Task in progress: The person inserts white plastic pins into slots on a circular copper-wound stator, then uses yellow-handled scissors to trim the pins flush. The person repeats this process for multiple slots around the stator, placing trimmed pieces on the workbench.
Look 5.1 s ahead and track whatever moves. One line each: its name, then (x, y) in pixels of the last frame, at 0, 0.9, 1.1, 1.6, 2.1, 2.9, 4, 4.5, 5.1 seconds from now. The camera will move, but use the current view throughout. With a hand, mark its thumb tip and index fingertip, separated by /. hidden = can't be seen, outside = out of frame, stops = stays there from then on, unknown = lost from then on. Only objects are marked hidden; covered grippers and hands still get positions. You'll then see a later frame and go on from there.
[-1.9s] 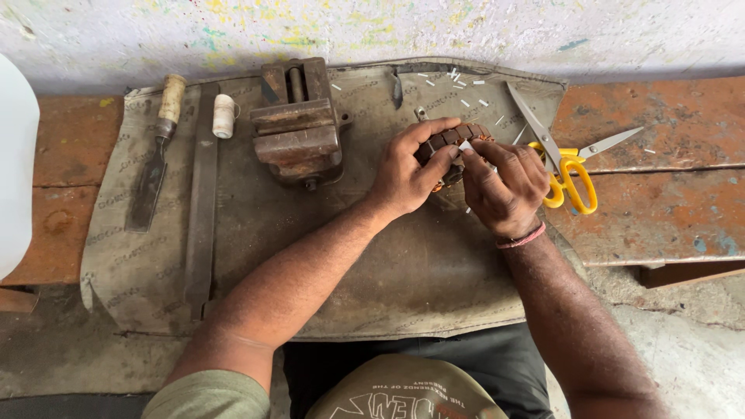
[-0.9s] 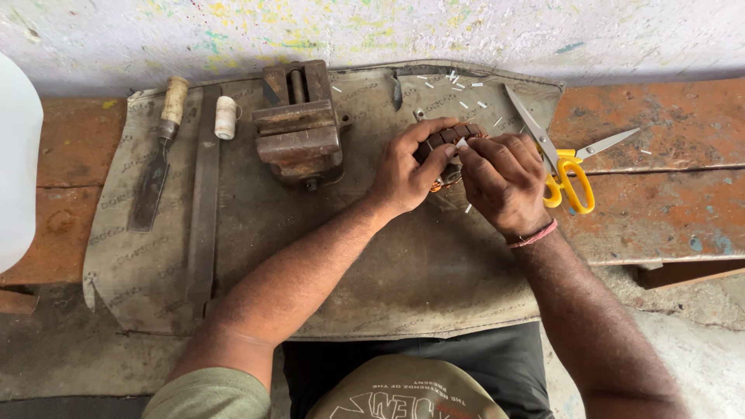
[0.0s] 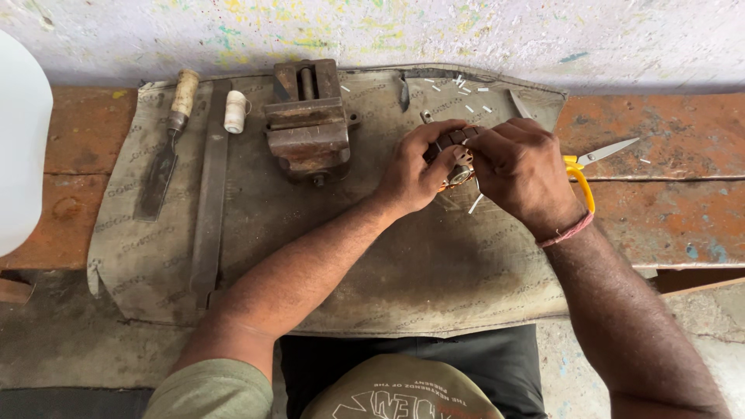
copper-wound stator with shaft: (456, 155) (459, 154) (461, 146) (477, 173) (471, 192) (456, 150) (468, 143) stops
small white plastic strip: (466, 145) (510, 133) hidden hidden hidden (480, 131) (460, 106) hidden hidden
left hand: (459, 152)/(461, 126) (455, 144)/(457, 111) (470, 163)/(457, 107) (473, 207)/(459, 126) (451, 144)/(458, 104) (432, 118)/(439, 100) (469, 146)/(467, 136) (469, 148)/(463, 139) (466, 147)/(464, 142)
right hand: (476, 149)/(474, 146) (519, 133)/(526, 116) (501, 142)/(503, 139) (502, 134)/(507, 134) (477, 164)/(486, 161) (501, 104)/(493, 110) (465, 92)/(463, 102) stops

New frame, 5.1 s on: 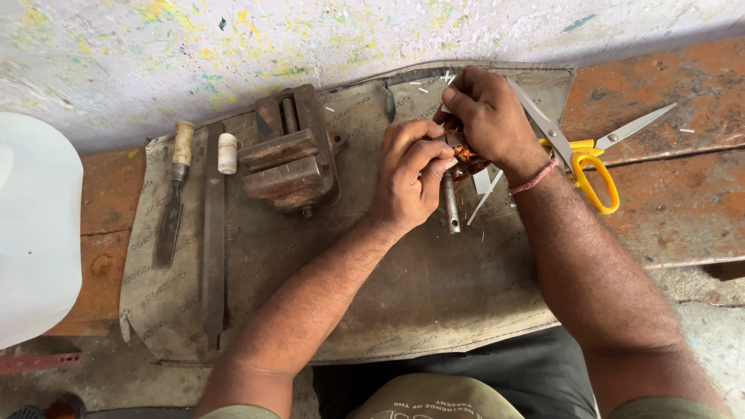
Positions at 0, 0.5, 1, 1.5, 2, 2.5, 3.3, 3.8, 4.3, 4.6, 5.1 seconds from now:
left hand: (452, 155)/(446, 151) (452, 158)/(450, 151) (459, 155)/(453, 145) (458, 155)/(455, 142) (462, 153)/(454, 144) (461, 152)/(452, 148) (459, 157)/(452, 146) (460, 155)/(455, 148) (459, 157)/(442, 117) (460, 154)/(451, 130) (451, 148)/(441, 132)
right hand: (448, 90)/(449, 101) (448, 88)/(449, 99) (453, 85)/(451, 95) (453, 84)/(452, 94) (450, 89)/(453, 98) (450, 89)/(452, 101) (450, 90)/(450, 99) (451, 88)/(451, 99) (449, 91)/(453, 101) (449, 92)/(453, 103) (464, 69)/(463, 77)

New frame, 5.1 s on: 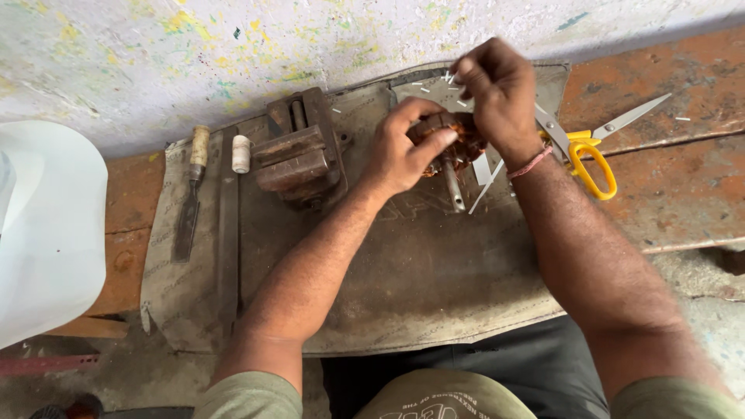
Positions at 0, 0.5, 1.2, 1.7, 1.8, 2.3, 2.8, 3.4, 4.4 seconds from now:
small white plastic strip: hidden hidden hidden hidden (525, 120) (492, 130) (458, 139) stops
left hand: (452, 138)/(443, 124) (450, 139)/(442, 122) (452, 143)/(454, 116) (450, 137)/(448, 108) (450, 138)/(446, 108) (453, 146)/(448, 111) (453, 151)/(450, 117) stops
right hand: (463, 64)/(462, 71) (470, 157)/(469, 128) (468, 163)/(466, 138) (504, 130)/(510, 115) (519, 120)/(529, 109) (475, 145)/(467, 143) (470, 149)/(454, 142) (469, 153)/(454, 142) (463, 151)/(458, 142)

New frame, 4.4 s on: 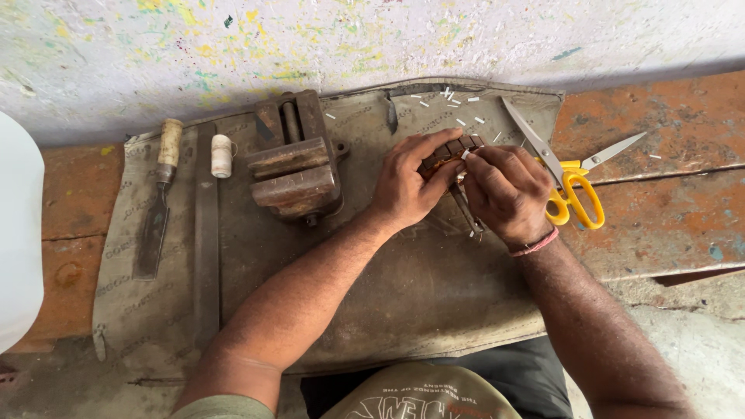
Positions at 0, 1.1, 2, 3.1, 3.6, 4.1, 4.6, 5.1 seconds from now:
left hand: (460, 166)/(459, 131) (456, 168)/(455, 136) (455, 168)/(448, 157) (442, 168)/(453, 155) (435, 174)/(454, 157) (436, 172)/(453, 159) (439, 172)/(455, 158) (452, 168)/(454, 156)

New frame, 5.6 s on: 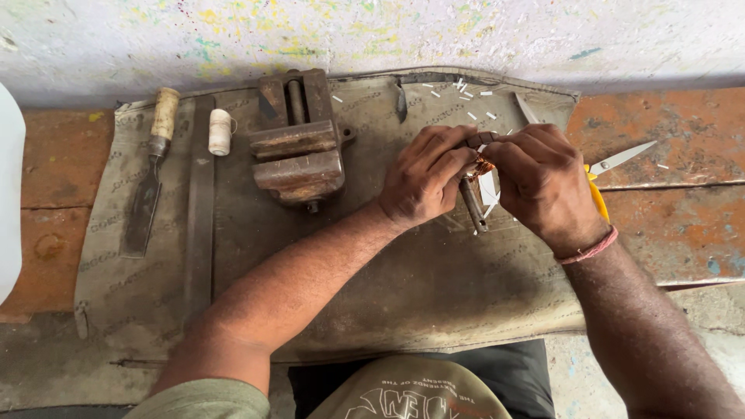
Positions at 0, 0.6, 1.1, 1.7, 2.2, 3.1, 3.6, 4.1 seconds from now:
copper-wound stator with shaft: (471, 156) (465, 159) (464, 159) (468, 159) (466, 161) (464, 161) (466, 167) (486, 190)
small white plastic strip: (481, 149) (479, 150) (479, 148) (482, 149) (480, 150) (481, 146) (479, 147) (519, 131)
left hand: (464, 164)/(468, 150) (465, 167)/(472, 151) (464, 165)/(468, 152) (464, 165)/(473, 151) (462, 167)/(471, 153) (462, 155)/(467, 137) (461, 152)/(462, 132) (470, 162)/(493, 129)
right hand: (500, 159)/(488, 154) (492, 162)/(481, 154) (486, 166)/(481, 151) (492, 162)/(482, 153) (489, 166)/(481, 153) (472, 170)/(478, 165) (485, 172)/(479, 149) (526, 136)/(538, 122)

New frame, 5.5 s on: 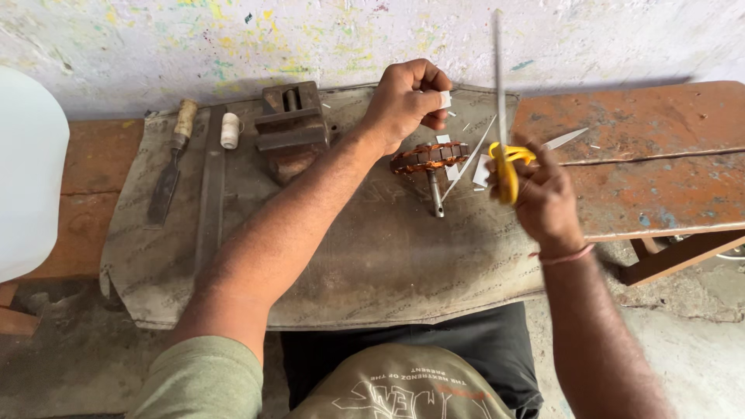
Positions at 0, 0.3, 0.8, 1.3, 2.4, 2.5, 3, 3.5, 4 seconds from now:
copper-wound stator with shaft: (430, 159) (430, 159) (430, 159) (430, 159) (430, 159) (430, 159) (430, 159) (430, 159) (424, 141)
large yellow-handled scissors: (503, 137) (477, 154) (464, 163) (462, 163) (510, 149) stops
small white plastic strip: (445, 100) (443, 85) (451, 82) (447, 83) (448, 139) (447, 145) (444, 175) (451, 142) (457, 118)
left hand: (440, 99)/(444, 91) (444, 87)/(446, 72) (446, 81)/(439, 49) (444, 82)/(434, 54) (443, 136)/(454, 104) (446, 148)/(460, 113) (425, 187)/(433, 169) (431, 178)/(428, 152) (410, 118)/(396, 105)
right hand: (515, 170)/(521, 136) (490, 211)/(477, 171) (465, 212)/(468, 173) (463, 215)/(464, 178) (484, 147)/(486, 132) (455, 166)/(463, 146) (452, 178)/(450, 171) (468, 162)/(470, 163) (454, 118)/(450, 114)

